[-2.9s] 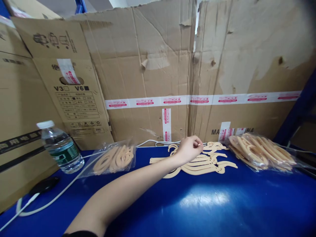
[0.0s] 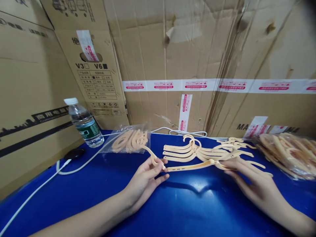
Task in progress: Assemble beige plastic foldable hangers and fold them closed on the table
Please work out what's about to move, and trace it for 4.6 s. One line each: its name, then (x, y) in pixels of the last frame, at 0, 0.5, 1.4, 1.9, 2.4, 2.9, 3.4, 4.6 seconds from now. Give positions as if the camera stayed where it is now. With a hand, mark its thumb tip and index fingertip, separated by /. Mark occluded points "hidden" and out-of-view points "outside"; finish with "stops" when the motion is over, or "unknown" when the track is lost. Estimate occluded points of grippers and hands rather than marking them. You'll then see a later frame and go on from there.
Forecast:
beige foldable hanger: (212, 163) (218, 171) (215, 181) (213, 182) (211, 157) (201, 160) (202, 179) (196, 165)
beige hanger end clip: (154, 157) (157, 160) (152, 162) (148, 162) (146, 162) (148, 182) (144, 187) (147, 166)
left hand: (166, 162)/(161, 165) (169, 167)/(164, 171) (169, 169)/(158, 172) (168, 168)/(156, 170) (165, 163)/(160, 165) (186, 221)/(195, 216) (184, 225)/(190, 200) (183, 221)/(191, 191)
right hand: (229, 172)/(221, 168) (232, 177)/(222, 172) (237, 190)/(226, 181) (236, 192)/(224, 183) (232, 178)/(227, 170) (225, 175)/(223, 180) (229, 194)/(231, 200) (229, 175)/(228, 180)

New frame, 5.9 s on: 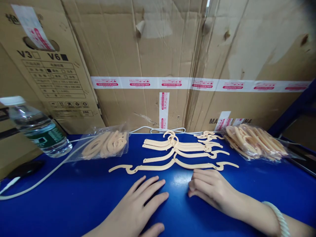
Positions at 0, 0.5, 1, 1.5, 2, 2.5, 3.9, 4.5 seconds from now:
beige hanger end clip: hidden hidden hidden hidden hidden (214, 136) (154, 201) (121, 161)
left hand: (157, 222)/(169, 197) (157, 223)/(169, 196) (157, 222)/(169, 196) (157, 217)/(168, 196) (159, 218)/(170, 196) (159, 217)/(169, 197) (172, 207)/(168, 198) (138, 159)/(134, 163)
right hand: (190, 189)/(193, 195) (189, 191)/(190, 194) (189, 190)/(188, 193) (214, 138)/(210, 138) (222, 140)/(212, 137) (219, 139)/(213, 136) (175, 207)/(176, 215) (197, 156)/(194, 156)

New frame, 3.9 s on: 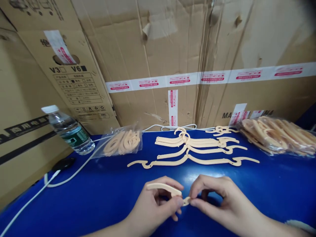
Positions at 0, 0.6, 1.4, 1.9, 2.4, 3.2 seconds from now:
beige foldable hanger: (187, 146) (187, 147) (199, 149) (196, 159) (192, 144) (188, 163)
beige hanger end clip: (170, 192) (140, 157) (144, 154) (143, 156) (138, 158) (133, 176)
left hand: (189, 197)/(183, 190) (153, 153)/(149, 158) (153, 156)/(150, 160) (154, 157)/(149, 162) (152, 158)/(145, 159) (174, 206)/(187, 193)
right hand: (191, 198)/(192, 205) (210, 151)/(207, 152) (215, 153)/(211, 151) (220, 157)/(213, 155) (215, 162)/(211, 156) (212, 168)/(217, 172)

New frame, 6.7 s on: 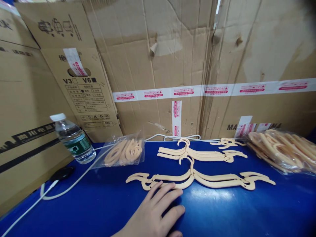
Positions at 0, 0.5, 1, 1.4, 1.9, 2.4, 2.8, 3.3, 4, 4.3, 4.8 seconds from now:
beige foldable hanger: (188, 153) (188, 153) (188, 153) (188, 153) (188, 153) (188, 153) (188, 153) (188, 153) (187, 150) (207, 152) (220, 171)
beige hanger end clip: hidden hidden hidden (222, 141) (222, 141) (222, 142) (213, 137) (186, 199) (150, 171) (136, 175) (144, 176)
left hand: (182, 231)/(182, 210) (183, 231)/(183, 210) (181, 227)/(185, 211) (170, 220)/(185, 211) (171, 220)/(184, 211) (172, 223)/(189, 214) (175, 221)/(189, 210) (189, 215)/(185, 218) (163, 177)/(159, 182) (159, 173)/(154, 177) (161, 179)/(156, 187)

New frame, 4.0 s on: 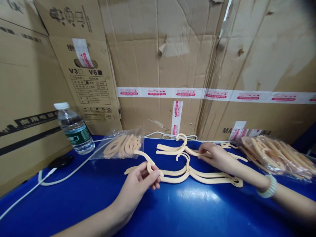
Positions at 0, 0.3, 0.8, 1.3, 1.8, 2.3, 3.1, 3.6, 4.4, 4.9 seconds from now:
beige foldable hanger: (184, 148) (203, 150) (213, 168) (214, 180) (209, 178) (213, 171) (206, 182) (201, 177) (199, 162) (192, 176)
beige hanger end clip: (150, 163) (138, 166) (145, 166) (147, 166) (145, 167) (144, 163) (145, 166) (140, 164) (145, 181) (138, 180)
left hand: (162, 169)/(158, 174) (159, 165)/(153, 169) (161, 170)/(156, 177) (162, 172)/(155, 180) (163, 174)/(153, 179) (160, 167)/(153, 170) (161, 172)/(152, 177) (161, 171)/(149, 175) outside/(200, 229) (173, 236)/(184, 203)
right hand: (200, 155)/(202, 156) (216, 164)/(214, 159) (224, 174)/(219, 171) (232, 181)/(222, 176) (227, 183)/(220, 179) (229, 180)/(220, 177) (227, 189)/(217, 184) (222, 191)/(214, 185) (216, 179)/(217, 180) (215, 187)/(214, 190)

